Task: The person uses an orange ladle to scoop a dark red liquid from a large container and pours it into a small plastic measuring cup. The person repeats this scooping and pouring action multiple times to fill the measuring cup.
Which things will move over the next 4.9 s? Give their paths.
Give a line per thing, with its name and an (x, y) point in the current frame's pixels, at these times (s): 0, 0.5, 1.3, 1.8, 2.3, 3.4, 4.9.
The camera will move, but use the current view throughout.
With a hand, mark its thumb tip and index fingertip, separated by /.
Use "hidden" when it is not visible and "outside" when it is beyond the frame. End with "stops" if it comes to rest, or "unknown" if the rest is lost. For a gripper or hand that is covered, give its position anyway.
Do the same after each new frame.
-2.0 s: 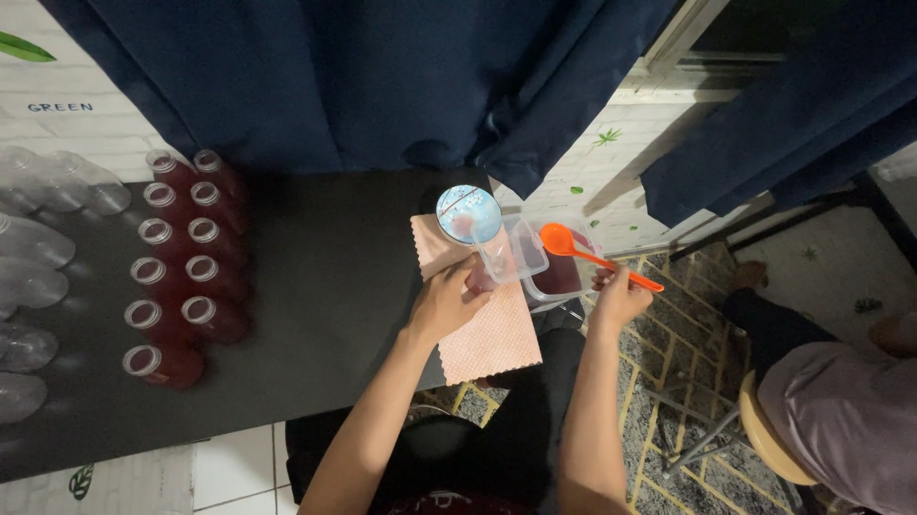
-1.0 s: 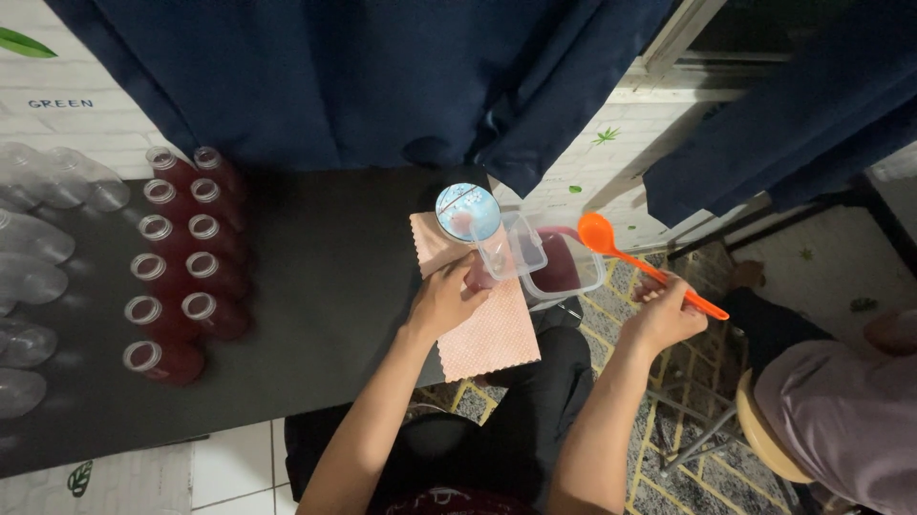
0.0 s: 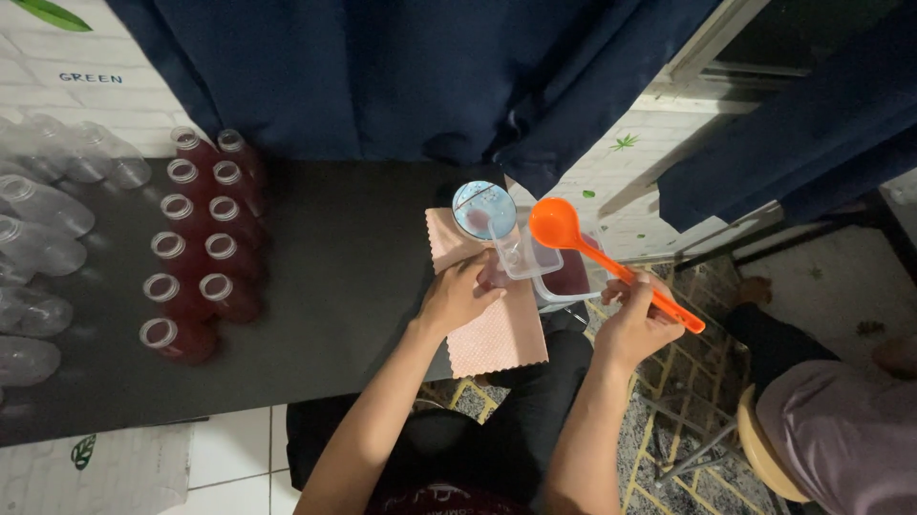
orange plastic ladle: (606, 262) (591, 264) (587, 268) (595, 270) (616, 259) (576, 257) (587, 256)
right hand: (638, 274)/(627, 270) (625, 275)/(615, 272) (619, 284)/(610, 278) (627, 288)/(619, 281) (637, 260)/(634, 261) (567, 261)/(574, 266) (598, 256)/(594, 259)

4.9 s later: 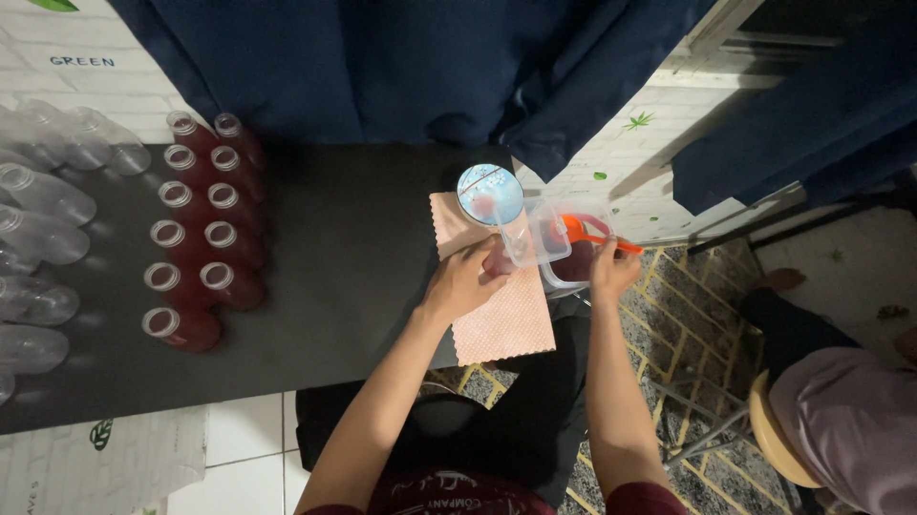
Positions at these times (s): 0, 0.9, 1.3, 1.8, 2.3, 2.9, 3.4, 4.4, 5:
orange plastic ladle: (599, 240) (608, 250) (610, 263) (622, 264) (646, 256) (667, 254) (612, 255) (606, 256) (657, 229)
right hand: (610, 240)/(606, 243) (626, 258)/(620, 258) (630, 274)/(627, 271) (648, 277)/(642, 276) (675, 270)/(672, 271) (702, 270)/(693, 269) (647, 268)/(640, 267) (644, 277)/(639, 269) (696, 240)/(686, 249)

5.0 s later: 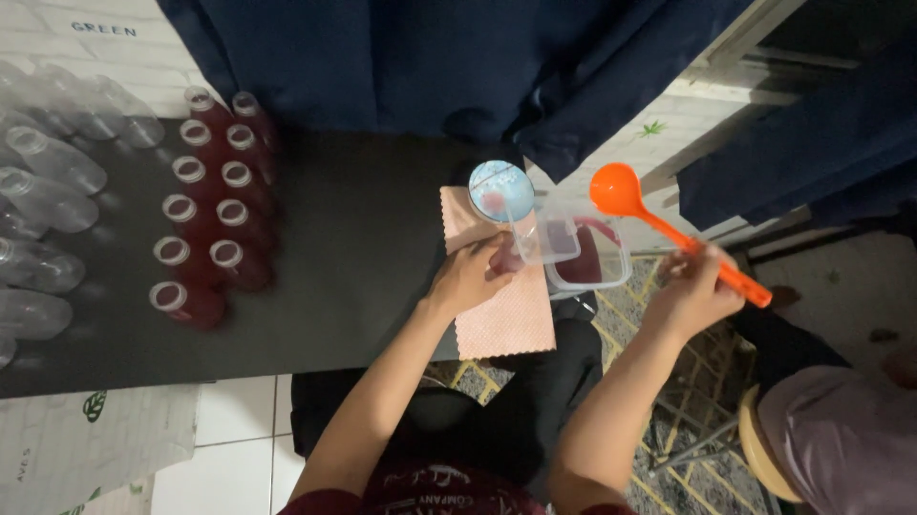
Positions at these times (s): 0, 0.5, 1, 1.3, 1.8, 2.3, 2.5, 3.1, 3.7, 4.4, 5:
orange plastic ladle: (669, 232) (598, 241) (583, 249) (591, 246) (582, 248) (598, 243) (602, 242) (612, 243) (617, 258) (632, 269) (646, 269)
right hand: (708, 245)/(698, 253) (610, 241)/(611, 253) (570, 249)/(581, 260) (583, 246)/(587, 247) (572, 249)/(581, 256) (596, 245)/(596, 256) (611, 243)/(607, 246) (630, 249)/(621, 252) (641, 268)/(635, 270) (657, 280)/(655, 286) (670, 283)/(668, 285)

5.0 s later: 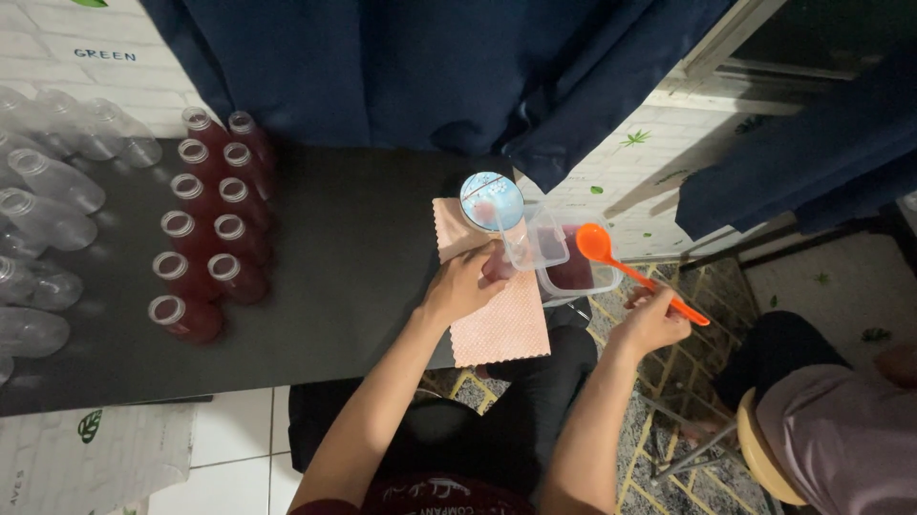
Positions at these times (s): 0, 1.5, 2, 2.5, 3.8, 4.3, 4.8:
orange plastic ladle: (633, 273) (617, 264) (605, 261) (599, 262) (590, 250) (575, 254) (581, 258)
right hand: (657, 286)/(656, 289) (650, 275)/(642, 274) (638, 274)/(632, 271) (632, 281)/(626, 273) (595, 249)/(591, 249) (558, 257)/(563, 266) (568, 253)/(569, 249)

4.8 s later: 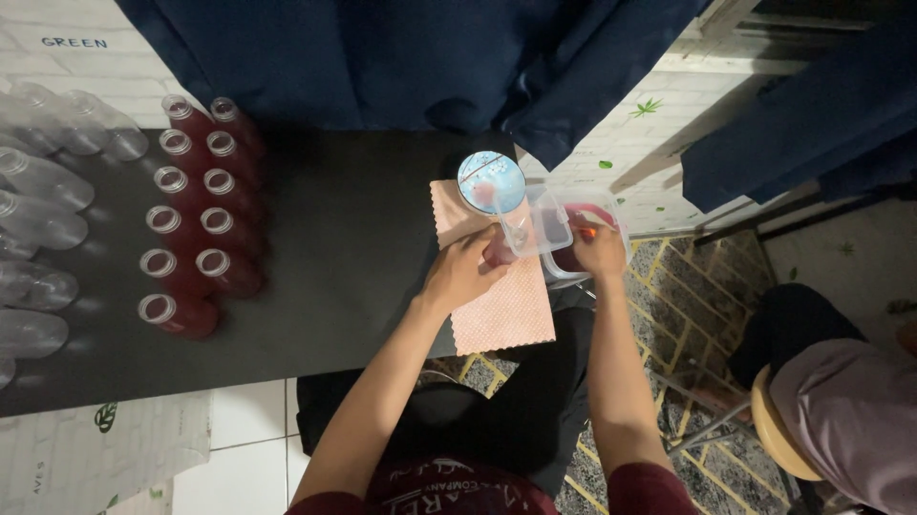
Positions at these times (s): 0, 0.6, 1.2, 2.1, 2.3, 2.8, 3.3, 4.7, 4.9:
orange plastic ladle: (587, 235) (591, 229) (606, 231) (624, 237) (629, 241) (645, 253) (677, 249) (607, 243) (603, 246)
right hand: (574, 229)/(575, 225) (581, 232)/(588, 243) (621, 232)/(613, 237) (646, 245)/(641, 249) (654, 250)/(648, 254) (671, 265)/(666, 265) (711, 267)/(705, 263) (642, 262)/(637, 256) (634, 263)/(632, 255)

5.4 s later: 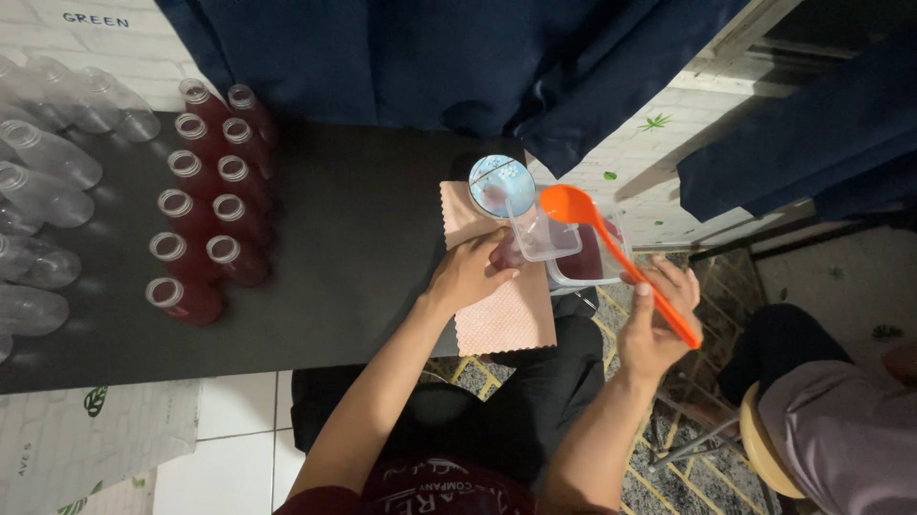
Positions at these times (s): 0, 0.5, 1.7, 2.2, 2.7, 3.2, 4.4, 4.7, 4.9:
orange plastic ladle: (620, 259) (664, 226) (591, 241) (585, 243) (599, 237) (605, 238) (627, 264) (635, 267) (651, 267)
right hand: (641, 278)/(636, 273) (680, 230)/(681, 233) (584, 243)/(585, 241) (571, 248)/(583, 254) (603, 236)/(601, 247) (620, 240)/(610, 245) (650, 277)/(648, 280) (665, 280)/(661, 283) (678, 283)/(673, 285)

